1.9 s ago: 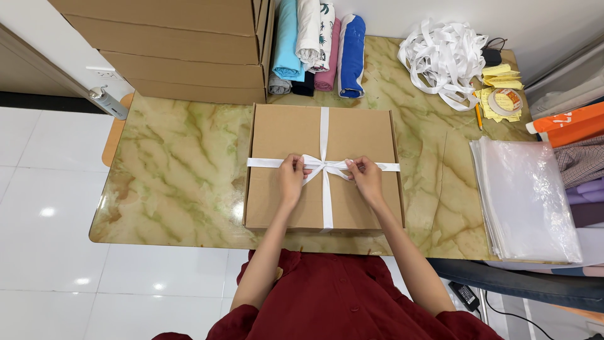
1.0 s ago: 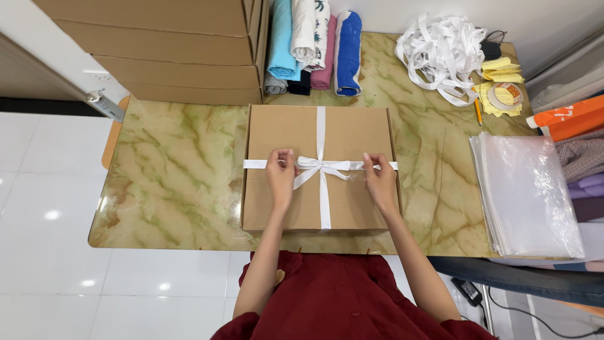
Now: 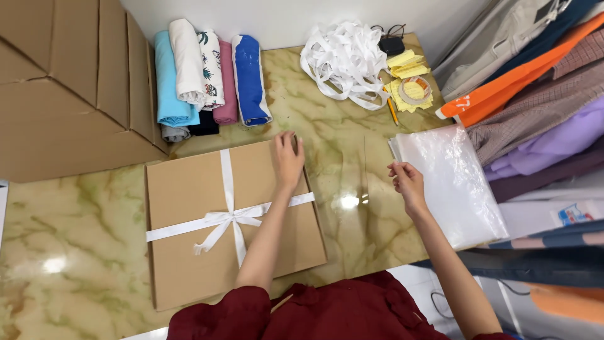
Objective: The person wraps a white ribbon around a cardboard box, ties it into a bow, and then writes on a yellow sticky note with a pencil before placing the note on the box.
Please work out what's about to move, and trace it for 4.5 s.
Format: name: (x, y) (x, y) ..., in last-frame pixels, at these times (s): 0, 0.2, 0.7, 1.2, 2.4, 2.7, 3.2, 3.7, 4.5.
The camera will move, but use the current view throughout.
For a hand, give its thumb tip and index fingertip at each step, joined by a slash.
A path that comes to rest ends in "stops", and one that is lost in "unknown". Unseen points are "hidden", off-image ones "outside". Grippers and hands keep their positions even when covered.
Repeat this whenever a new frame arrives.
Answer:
orange pencil with pink eraser: (393, 111) (393, 111) (393, 111) (398, 95) (448, 62) (440, 84) (390, 123) (333, 162) (291, 180)
yellow paper note: hidden hidden hidden hidden (414, 66) (403, 93) (356, 145) (290, 180) (247, 200)
left hand: (299, 140)/(294, 134) (307, 144)/(298, 133) (303, 146)/(301, 144) (302, 134)/(299, 135) (299, 126)/(298, 136) (301, 120)/(305, 124) (347, 147)/(343, 145) (272, 182)/(273, 177) (234, 214)/(237, 216)
right hand: (394, 162)/(389, 167) (400, 148)/(395, 151) (386, 119)/(395, 114) (391, 116)/(393, 122) (425, 66)/(428, 73) (413, 92)/(419, 103) (367, 148)/(371, 150) (312, 189)/(314, 189) (275, 199)/(275, 211)

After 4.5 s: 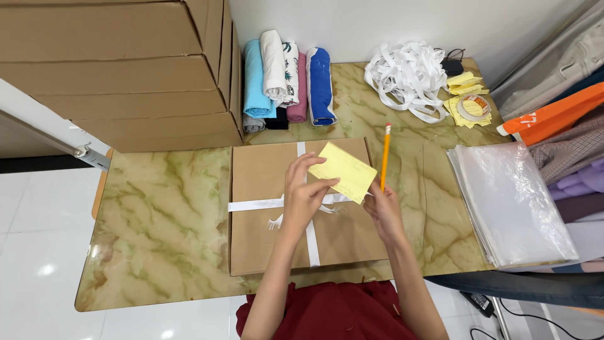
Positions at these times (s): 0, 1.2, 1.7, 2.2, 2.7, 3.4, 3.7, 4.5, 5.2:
orange pencil with pink eraser: (385, 159) (377, 152) (388, 146) (389, 146) (371, 152) (366, 154) (368, 154) (370, 151) (376, 150)
yellow paper note: (343, 172) (331, 157) (330, 152) (337, 155) (330, 160) (329, 169) (330, 177) (327, 171) (333, 182)
left hand: (332, 183)/(338, 182) (325, 162)/(325, 159) (307, 160)/(302, 155) (314, 171)/(305, 166) (322, 176)/(313, 163) (334, 187)/(330, 174) (330, 187)/(331, 178) (316, 177)/(313, 161) (318, 178)/(324, 177)
right hand: (367, 175)/(365, 187) (346, 178)/(353, 173) (356, 171)/(357, 165) (356, 170)/(356, 170) (346, 176)/(347, 173) (342, 181)/(342, 178) (339, 179)/(339, 176) (352, 178)/(355, 168) (351, 173)/(351, 175)

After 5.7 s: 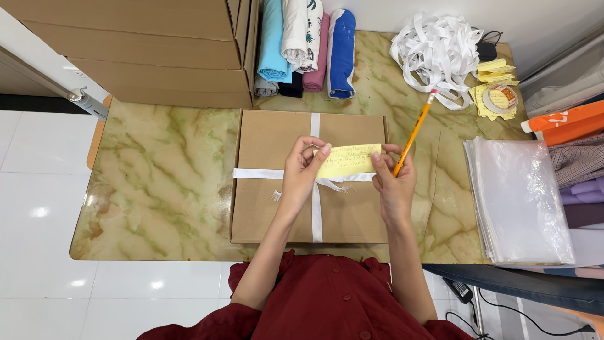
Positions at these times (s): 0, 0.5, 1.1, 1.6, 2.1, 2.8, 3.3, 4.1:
orange pencil with pink eraser: (414, 133) (397, 132) (392, 134) (395, 134) (398, 135) (419, 131) (425, 130) (405, 130)
yellow paper note: (348, 161) (344, 156) (358, 157) (360, 160) (360, 163) (356, 171) (356, 164) (346, 164)
left hand: (324, 148)/(321, 146) (338, 153)/(339, 141) (357, 168)/(358, 147) (354, 164)/(359, 148) (362, 172)/(366, 149) (353, 163)/(361, 160) (343, 163)/(345, 154) (342, 161)/(338, 159)
right hand: (375, 153)/(385, 150) (361, 158)/(367, 154) (365, 162)/(364, 160) (365, 158)/(367, 162) (367, 159)/(369, 161) (372, 151)/(390, 142) (388, 152)/(387, 153) (373, 154)/(372, 158)

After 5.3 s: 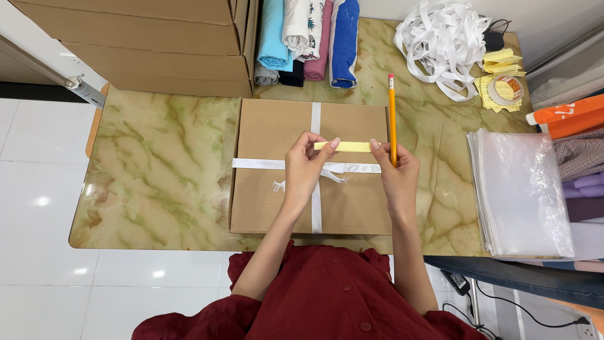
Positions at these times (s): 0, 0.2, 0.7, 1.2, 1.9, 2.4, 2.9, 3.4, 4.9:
orange pencil with pink eraser: (393, 121) (388, 121) (415, 117) (436, 120) (402, 119) (400, 119) (401, 120) stops
yellow paper note: (350, 146) (350, 146) (350, 146) (357, 147) (352, 161) (354, 163) (352, 166) (348, 173) (367, 151)
left hand: (336, 143)/(327, 146) (336, 142)/(323, 145) (335, 142)/(320, 147) (341, 146)/(323, 148) (352, 162)/(357, 159) (354, 160)/(361, 161) (357, 162)/(362, 167) (358, 164)/(362, 173) (353, 160)/(357, 166)
right hand: (374, 143)/(376, 151) (370, 139)/(369, 147) (377, 142)/(385, 147) (389, 142)/(397, 144) (366, 149)/(375, 151) (370, 147)/(371, 150) (369, 147)/(372, 156) (371, 149)/(367, 152) (377, 147)/(369, 147)

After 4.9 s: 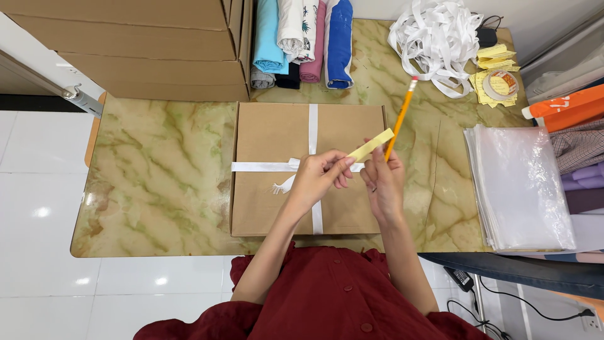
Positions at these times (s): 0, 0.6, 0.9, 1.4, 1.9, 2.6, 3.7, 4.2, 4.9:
orange pencil with pink eraser: (400, 119) (411, 122) (440, 124) (435, 135) (417, 142) (405, 140) (428, 116) (432, 121) (395, 110)
yellow paper note: (364, 150) (374, 147) (365, 155) (363, 160) (359, 174) (353, 165) (371, 137) (369, 138) (350, 106)
left hand: (350, 160)/(355, 165) (348, 159)/(352, 164) (337, 166)/(342, 171) (343, 166)/(344, 157) (358, 176)/(360, 176) (340, 161)/(344, 162) (344, 139)/(342, 130) (341, 135)/(342, 132) (334, 110)/(336, 105)
right hand: (375, 146)/(367, 146) (375, 146)/(380, 155) (400, 143)/(396, 141) (397, 150)/(393, 156) (375, 164)/(374, 168) (382, 159)/(368, 158) (396, 135)/(390, 133) (400, 139)/(397, 137) (368, 97)/(368, 98)

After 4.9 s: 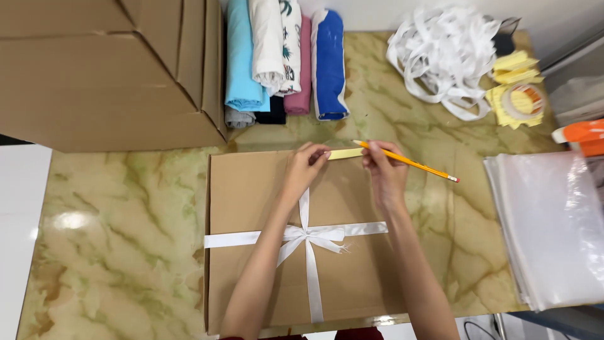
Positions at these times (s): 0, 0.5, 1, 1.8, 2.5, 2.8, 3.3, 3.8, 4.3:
orange pencil with pink eraser: (407, 161) (397, 153) (396, 162) (385, 165) (383, 161) (384, 161) (389, 162) (381, 163) (381, 165)
yellow paper note: (347, 153) (343, 160) (343, 163) (337, 168) stops
left hand: (328, 156)/(331, 150) (329, 159)/(333, 157) (334, 171)/(331, 162) (330, 172)/(321, 162) (331, 175)/(317, 163) stops
right hand: (371, 144)/(370, 143) (358, 136)/(355, 152) (347, 144)/(350, 159) (337, 152)/(345, 165) (331, 150)/(345, 167) (334, 148)/(345, 166) (340, 158)/(348, 167) stops

